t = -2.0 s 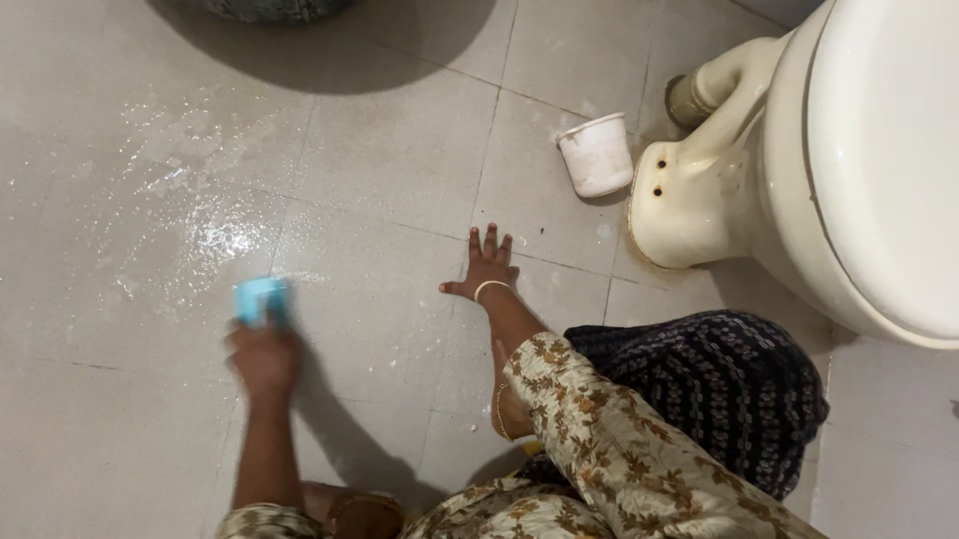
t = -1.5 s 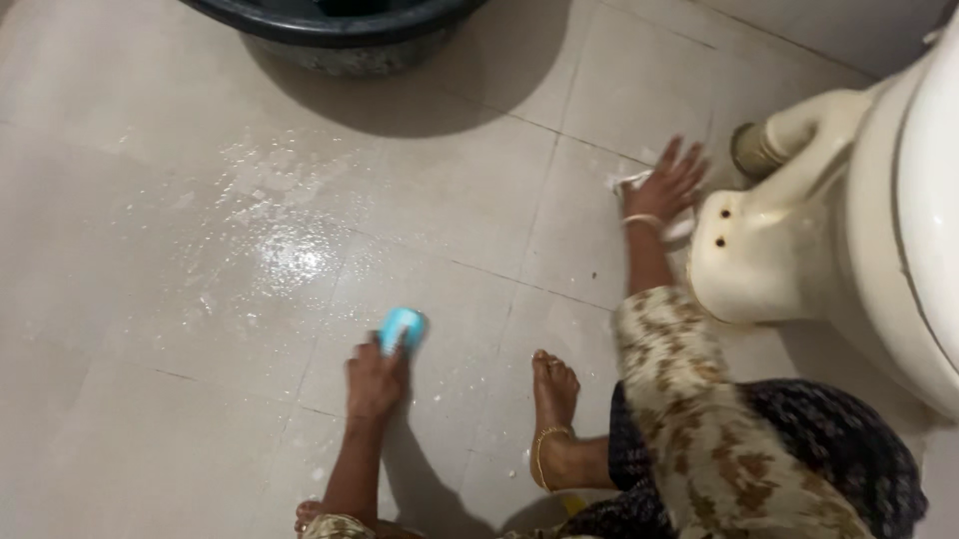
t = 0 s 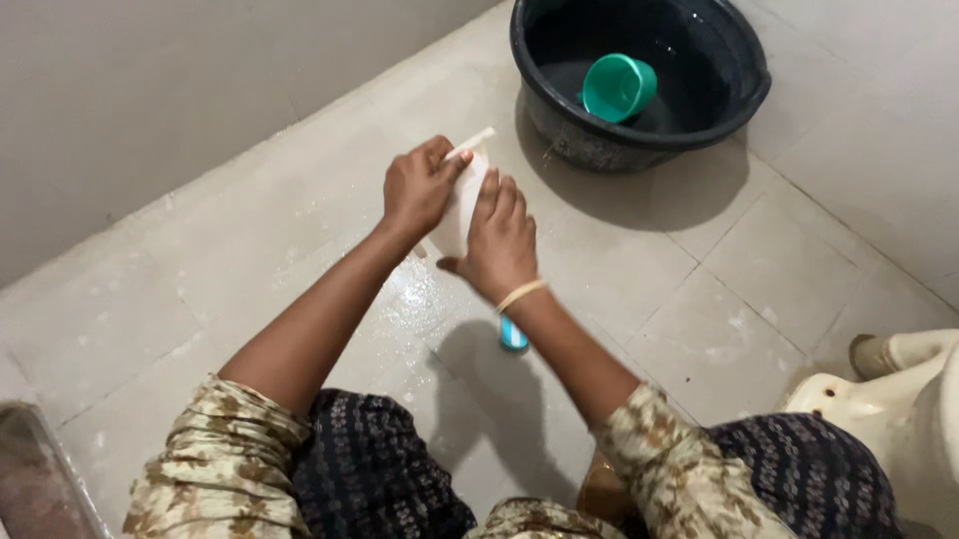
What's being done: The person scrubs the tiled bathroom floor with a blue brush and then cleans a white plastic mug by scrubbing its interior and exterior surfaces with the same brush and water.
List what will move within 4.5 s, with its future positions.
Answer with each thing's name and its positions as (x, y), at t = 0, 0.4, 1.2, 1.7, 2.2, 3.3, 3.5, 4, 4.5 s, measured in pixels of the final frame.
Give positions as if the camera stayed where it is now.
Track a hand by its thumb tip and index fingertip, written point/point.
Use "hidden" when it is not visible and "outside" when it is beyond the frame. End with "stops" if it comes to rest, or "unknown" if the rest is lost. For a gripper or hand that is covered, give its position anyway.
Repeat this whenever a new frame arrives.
blue scrub brush: (514, 331) (514, 331) (514, 331) (514, 331) (514, 331) (514, 331) (514, 331) (492, 307) (394, 286)
white plastic mug: (458, 204) (490, 190) (519, 192) (524, 199) (515, 201) (584, 177) (506, 193) (374, 297) (379, 319)
left hand: (469, 159)/(456, 178) (478, 136)/(471, 156) (527, 151)/(528, 165) (530, 177)/(540, 186) (533, 194)/(536, 203) (538, 178)/(542, 164) (485, 173)/(490, 171) (377, 299)/(356, 289) (369, 310)/(365, 315)
right hand: (448, 258)/(495, 181) (503, 204)/(500, 171) (518, 257)/(540, 163) (508, 266)/(538, 167) (525, 254)/(550, 152) (607, 169)/(589, 164) (557, 244)/(567, 239) (502, 341)/(509, 301) (409, 327)/(409, 292)

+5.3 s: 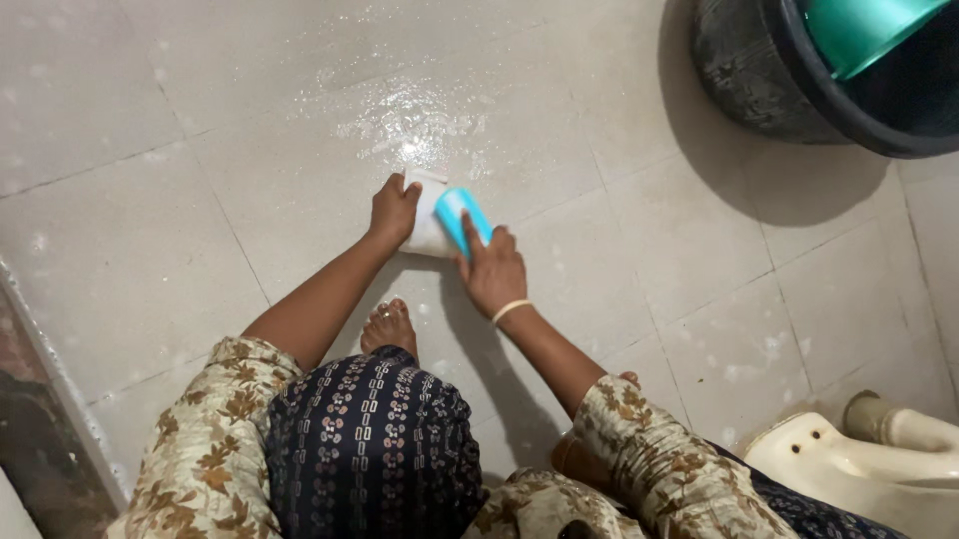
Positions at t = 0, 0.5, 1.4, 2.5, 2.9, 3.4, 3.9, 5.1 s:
blue scrub brush: (465, 222) (448, 239) (479, 200) (479, 211) (452, 223) (468, 236) (472, 239) (566, 238)
white plastic mug: (427, 216) (439, 211) (443, 180) (441, 228) (429, 223) (434, 233) (437, 225) (439, 208)
left hand: (417, 184)/(406, 183) (418, 182)/(408, 184) (436, 232)/(427, 187) (444, 188)/(435, 180) (424, 176)/(417, 179) (429, 181)/(420, 180) (442, 209)/(428, 187) (424, 190)/(399, 170)
right hand: (453, 256)/(462, 209) (451, 267)/(460, 220) (468, 234)/(485, 186) (474, 242)/(502, 201) (452, 257)/(463, 209) (469, 269)/(481, 223) (468, 272)/(481, 224) (572, 278)/(602, 247)

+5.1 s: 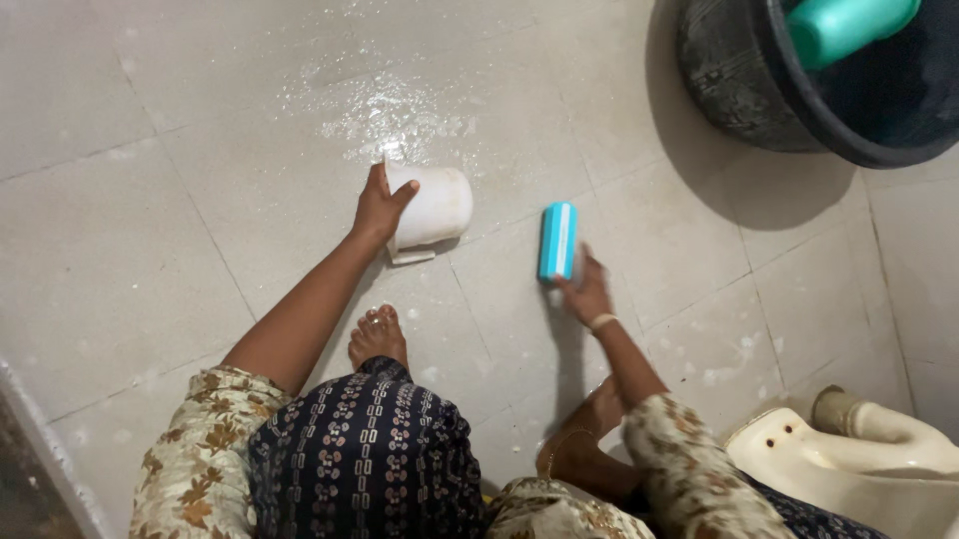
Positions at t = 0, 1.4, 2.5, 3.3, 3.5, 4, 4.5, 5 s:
blue scrub brush: (559, 243) (475, 244) (468, 233) (473, 234) (485, 226) (479, 225) (589, 256) (564, 252)
white plastic mug: (430, 207) (432, 236) (430, 233) (433, 229) (433, 232) (432, 225) (470, 211) (502, 253)
left hand: (416, 189)/(390, 166) (434, 209)/(420, 195) (428, 204)/(415, 198) (426, 192)/(411, 187) (427, 201)/(413, 195) (424, 200)/(412, 197) (461, 209)/(455, 186) (511, 246)/(499, 236)
right hand: (560, 279)/(589, 249) (474, 276)/(485, 233) (458, 273)/(472, 234) (462, 262)/(478, 223) (461, 271)/(476, 228) (455, 278)/(468, 235) (587, 257)/(588, 248) (544, 258)/(577, 240)

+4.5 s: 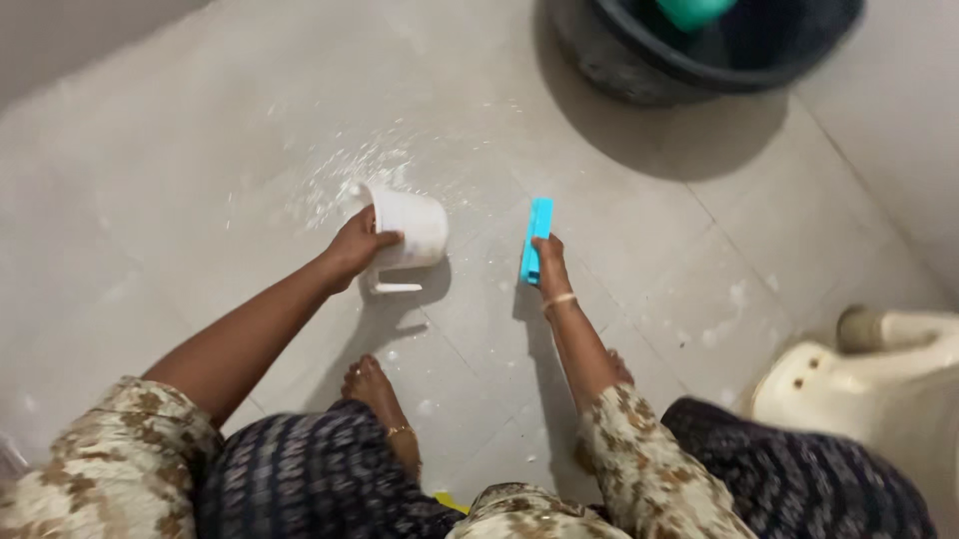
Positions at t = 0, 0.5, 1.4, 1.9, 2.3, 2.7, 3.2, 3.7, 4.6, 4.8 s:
blue scrub brush: (536, 240) (512, 243) (517, 235) (505, 237) (524, 234) (493, 259) (510, 263) (527, 244) (566, 278) (533, 262)
white plastic mug: (408, 231) (462, 262) (471, 275) (475, 276) (482, 275) (473, 272) (481, 288) (493, 277) (498, 248) (488, 260)
left hand: (395, 230)/(390, 214) (465, 253)/(458, 248) (484, 305)/(481, 289) (493, 309)/(491, 302) (491, 315)/(489, 307) (493, 313)/(489, 305) (486, 275)/(490, 265) (494, 274)/(486, 258) (508, 278)/(496, 260) (518, 282)/(503, 275)
right hand: (532, 240)/(536, 233) (494, 253)/(521, 229) (502, 255)/(518, 240) (489, 263)/(507, 242) (504, 257)/(522, 238) (499, 271)/(512, 248) (501, 281)/(515, 256) (514, 263)/(528, 242) (573, 268)/(583, 262) (532, 265)/(556, 247)

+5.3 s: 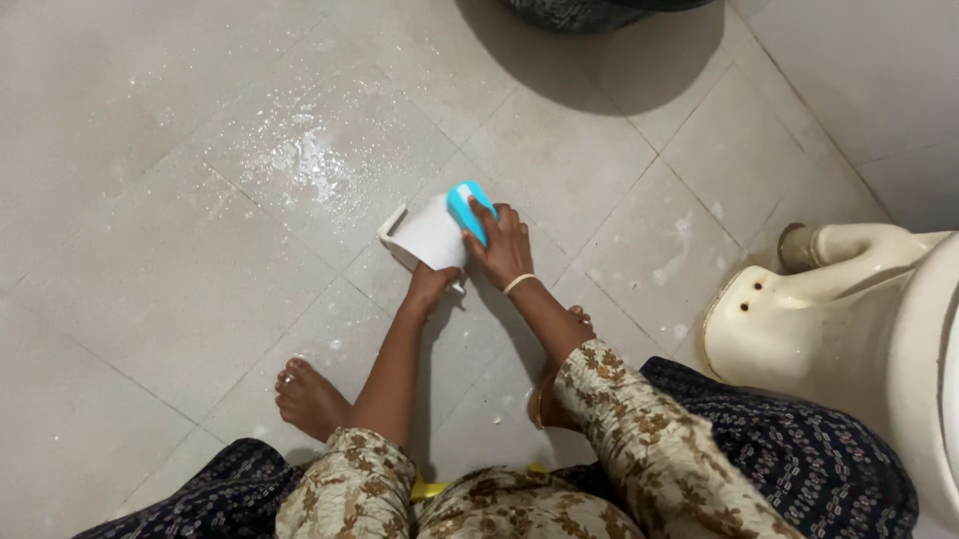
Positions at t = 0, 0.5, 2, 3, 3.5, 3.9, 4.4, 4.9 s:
blue scrub brush: (472, 213) (475, 204) (473, 228) (539, 241) (537, 235) (467, 240) (471, 203) (448, 237)
white plastic mug: (429, 238) (439, 240) (448, 248) (457, 248) (446, 244) (427, 248) (432, 243) (420, 256)
left hand: (459, 273)/(455, 259) (459, 277)/(455, 269) (459, 287)/(452, 283) (462, 258)/(445, 264) (440, 243)/(430, 233) (426, 238)/(421, 231) (418, 234)/(408, 225) (419, 239)/(412, 229)
right hand: (463, 242)/(470, 203) (462, 242)/(467, 207) (473, 248)/(485, 211) (561, 223)/(529, 218) (552, 225)/(529, 217) (455, 256)/(472, 216) (455, 229)/(474, 189) (448, 249)/(464, 213)

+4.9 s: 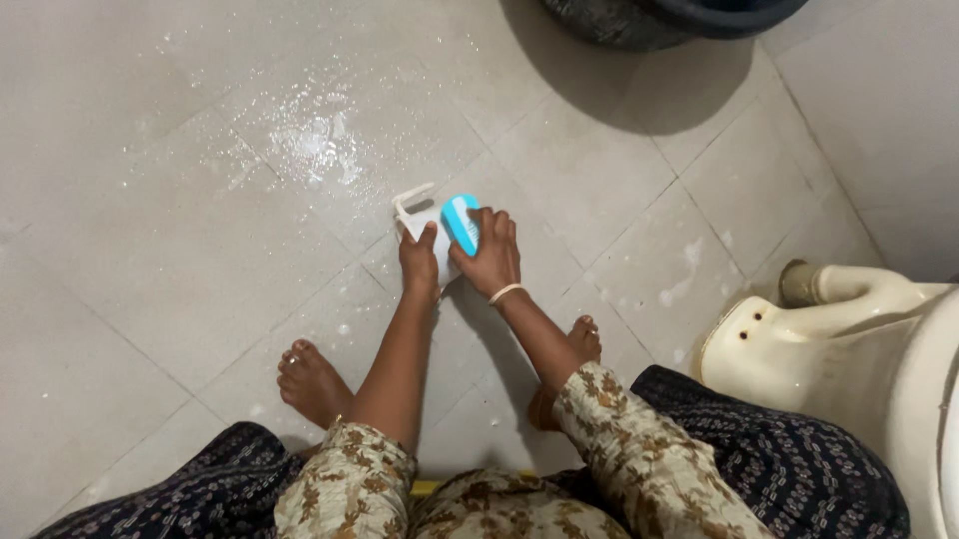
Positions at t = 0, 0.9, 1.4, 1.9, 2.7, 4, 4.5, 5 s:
blue scrub brush: (463, 225) (472, 240) (498, 208) (499, 219) (490, 226) (488, 238) (485, 205) (497, 244)
white plastic mug: (430, 241) (438, 227) (450, 232) (444, 225) (439, 218) (436, 213) (433, 217) (433, 236)
left hand: (432, 224)/(425, 213) (441, 226)/(441, 216) (466, 251)/(459, 233) (464, 251)/(458, 235) (462, 250)/(460, 235) (455, 249)/(453, 232) (453, 253)/(451, 234) (452, 239)/(446, 220)
right hand: (462, 236)/(482, 203) (471, 251)/(492, 216) (483, 232)/(492, 191) (485, 234)/(501, 197) (480, 245)/(497, 207) (473, 243)/(497, 211) (469, 234)/(477, 189) (488, 248)/(502, 208)

